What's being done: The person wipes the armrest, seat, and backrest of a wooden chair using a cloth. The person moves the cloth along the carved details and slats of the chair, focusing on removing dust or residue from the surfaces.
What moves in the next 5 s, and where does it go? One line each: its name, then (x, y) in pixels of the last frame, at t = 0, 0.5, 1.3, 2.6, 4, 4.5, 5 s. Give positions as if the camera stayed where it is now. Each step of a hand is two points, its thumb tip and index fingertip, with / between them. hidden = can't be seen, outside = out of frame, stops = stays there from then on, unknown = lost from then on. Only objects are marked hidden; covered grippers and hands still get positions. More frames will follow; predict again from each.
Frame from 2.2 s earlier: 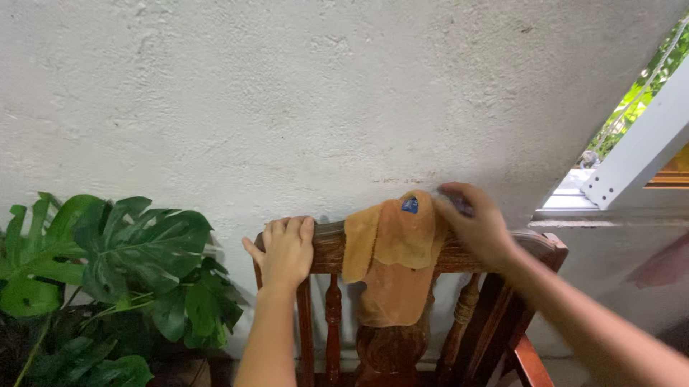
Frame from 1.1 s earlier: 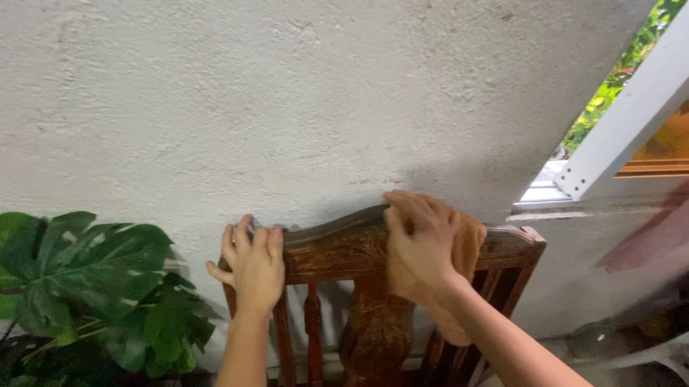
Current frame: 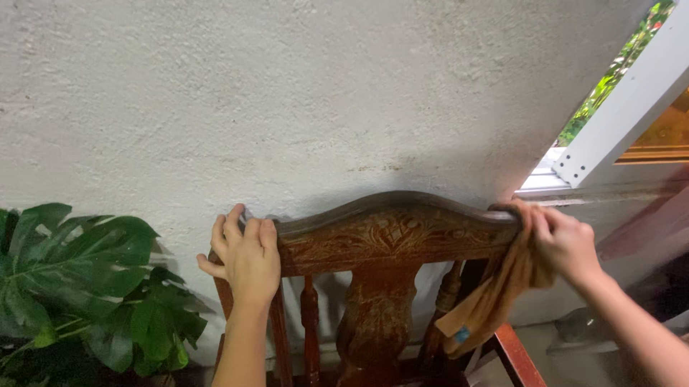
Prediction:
orange cloth: (503, 284) (520, 280) (389, 262) (421, 329) (283, 312) (289, 319) (296, 319)
left hand: (267, 224)/(272, 233) (267, 223)/(272, 232) (264, 226)/(269, 233) (262, 222)/(269, 234) (329, 264)/(286, 249) (327, 278)/(295, 255) (335, 285)/(313, 260)
right hand: (535, 213)/(531, 210) (550, 240)/(549, 240) (386, 238)/(397, 201) (444, 298)/(442, 293) (411, 243)/(415, 198) stops

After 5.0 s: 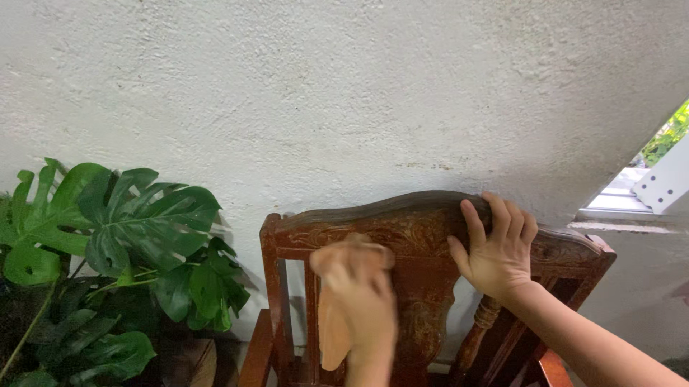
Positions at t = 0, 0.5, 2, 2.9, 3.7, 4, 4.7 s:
orange cloth: (336, 296) (301, 282) (308, 268) (327, 297) (317, 305) (324, 307) (347, 307)
left hand: (376, 271)/(357, 244) (322, 245)/(298, 226) (313, 233)/(304, 235) (377, 236)/(372, 236) (343, 257)/(336, 250) (351, 241)/(349, 242) (382, 252)/(379, 255)

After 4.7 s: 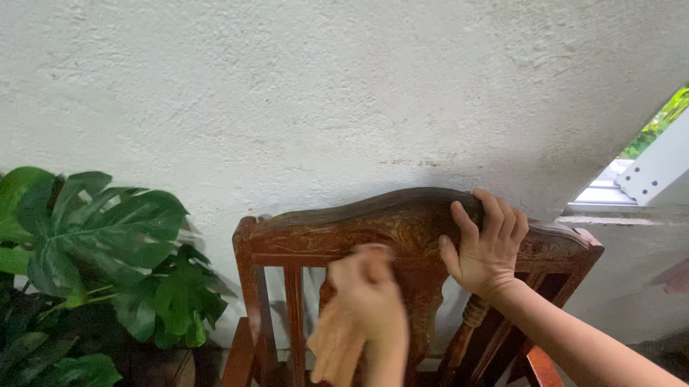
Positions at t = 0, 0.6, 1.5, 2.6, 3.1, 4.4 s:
orange cloth: (342, 320) (354, 310) (351, 308) (380, 285) (384, 299) (367, 311)
left hand: (377, 257)/(373, 260) (381, 246)/(376, 242) (389, 248)/(376, 236) (373, 235)/(370, 255) (363, 257)/(366, 281) (400, 281)/(402, 273)

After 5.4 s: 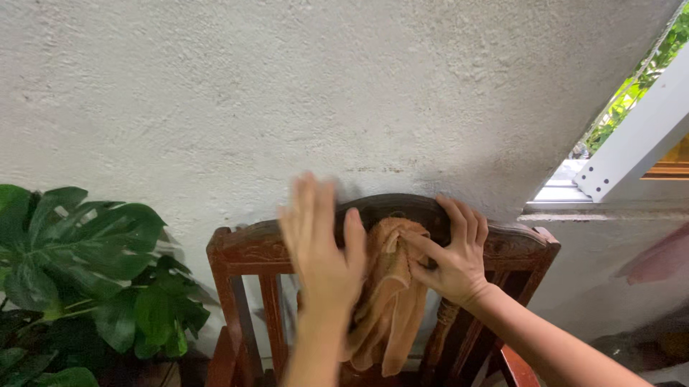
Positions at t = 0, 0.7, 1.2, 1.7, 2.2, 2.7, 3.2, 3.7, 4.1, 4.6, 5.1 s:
orange cloth: (390, 290) (396, 293) (393, 294) (421, 293) (424, 296) (444, 286) (441, 283) (451, 296) (483, 306) (474, 291) (492, 290)
right hand: (410, 261)/(405, 235) (427, 275)/(429, 228) (398, 291)/(403, 257) (422, 275)/(433, 231) (448, 253)/(472, 215) (460, 252)/(469, 238) (466, 239)/(477, 230) (481, 248)/(483, 237) (525, 268)/(530, 251) (520, 245)/(526, 231) (535, 241)/(542, 227)

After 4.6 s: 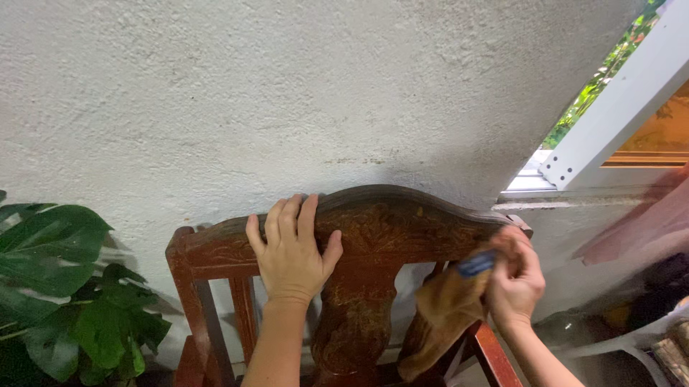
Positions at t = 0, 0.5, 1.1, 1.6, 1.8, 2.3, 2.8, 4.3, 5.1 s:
orange cloth: (456, 297) (473, 296) (463, 307) (491, 285) (495, 335) (462, 294) (456, 310) (439, 297) (479, 338)
left hand: (336, 230)/(312, 198) (334, 229)/(309, 197) (333, 229)/(309, 196) (333, 229)/(310, 196) (332, 230)/(309, 196) (333, 231)/(310, 197) (332, 232)/(310, 198) (336, 243)/(313, 199) (341, 251)/(316, 196)
right hand: (500, 250)/(506, 236) (514, 245)/(520, 231) (511, 235)/(511, 220) (502, 233)/(491, 215) (532, 290)/(520, 279) (476, 254)/(475, 252) (469, 262)/(475, 250) (439, 261)/(435, 245) (514, 282)/(511, 279)

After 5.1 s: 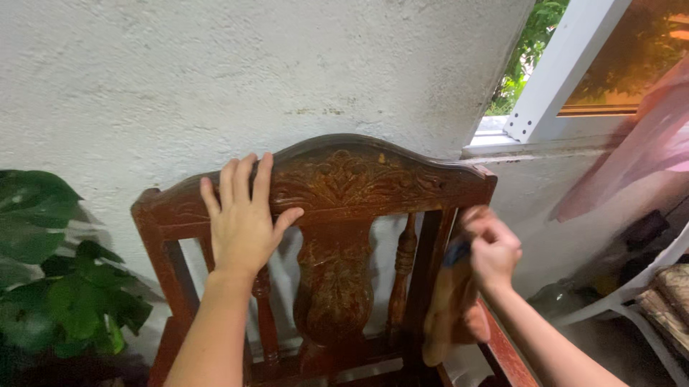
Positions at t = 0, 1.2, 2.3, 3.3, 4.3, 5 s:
orange cloth: (455, 288) (452, 272) (420, 243) (347, 320) (330, 322) (326, 314)
left hand: (300, 211)/(266, 156) (293, 211)/(254, 160) (291, 211)/(257, 158) outside/(160, 385) outside outside
right hand: (483, 229)/(479, 227) (478, 194)/(481, 176) (426, 245)/(416, 205) (341, 274)/(330, 271) (340, 283)/(330, 277) (341, 286)/(333, 267)

